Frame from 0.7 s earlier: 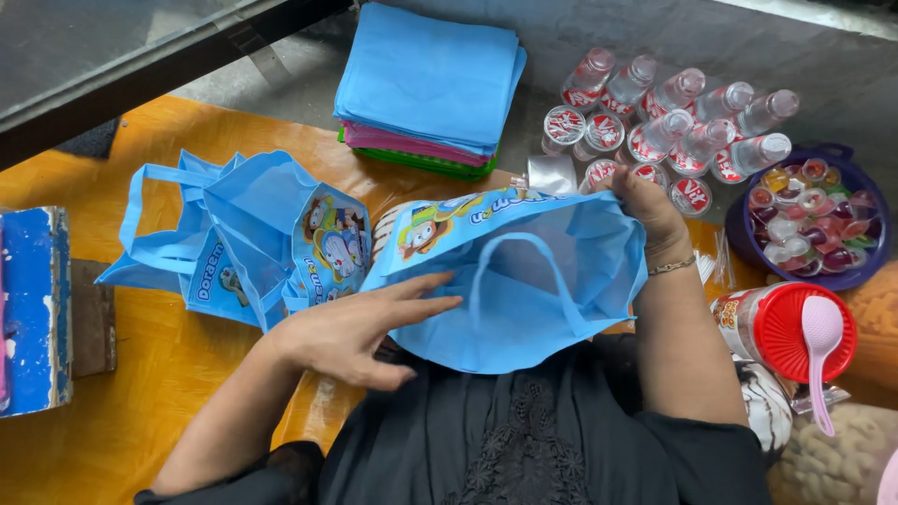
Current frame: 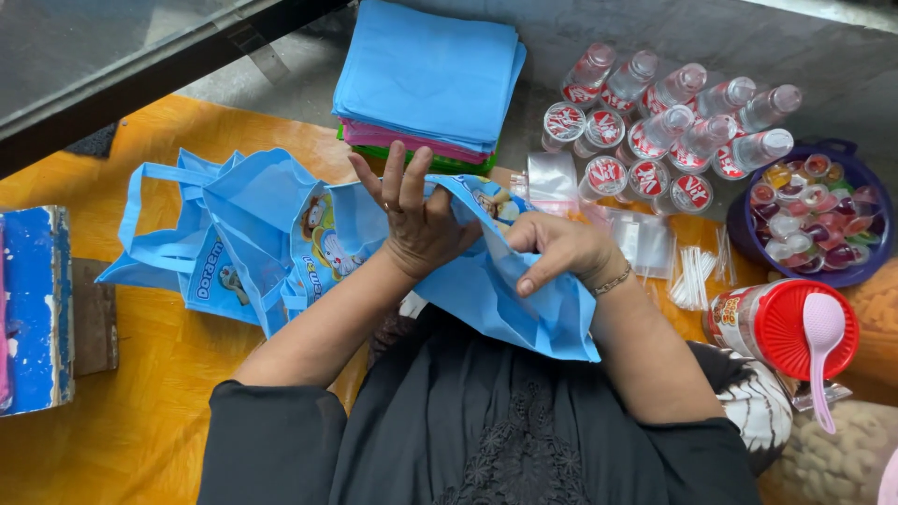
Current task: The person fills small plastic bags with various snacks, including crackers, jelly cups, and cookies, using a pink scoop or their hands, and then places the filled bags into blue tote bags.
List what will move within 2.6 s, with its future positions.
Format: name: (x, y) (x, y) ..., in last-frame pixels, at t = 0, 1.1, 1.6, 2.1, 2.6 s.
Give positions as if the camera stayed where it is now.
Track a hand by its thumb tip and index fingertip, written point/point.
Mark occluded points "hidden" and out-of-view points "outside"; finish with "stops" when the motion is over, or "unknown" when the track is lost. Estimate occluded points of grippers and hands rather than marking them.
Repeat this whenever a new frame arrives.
blue cartoon-print tote bag: (494, 269) (488, 282) (510, 248) (486, 264) (475, 271)
left hand: (487, 201)/(448, 190) (461, 204)/(462, 178) (472, 195)/(457, 213) (476, 186)/(477, 203) (430, 176)/(434, 192)
right hand: (516, 300)/(509, 285) (540, 270)/(534, 273) (585, 147)/(617, 127) (520, 234)/(553, 222) (538, 287)/(594, 281)

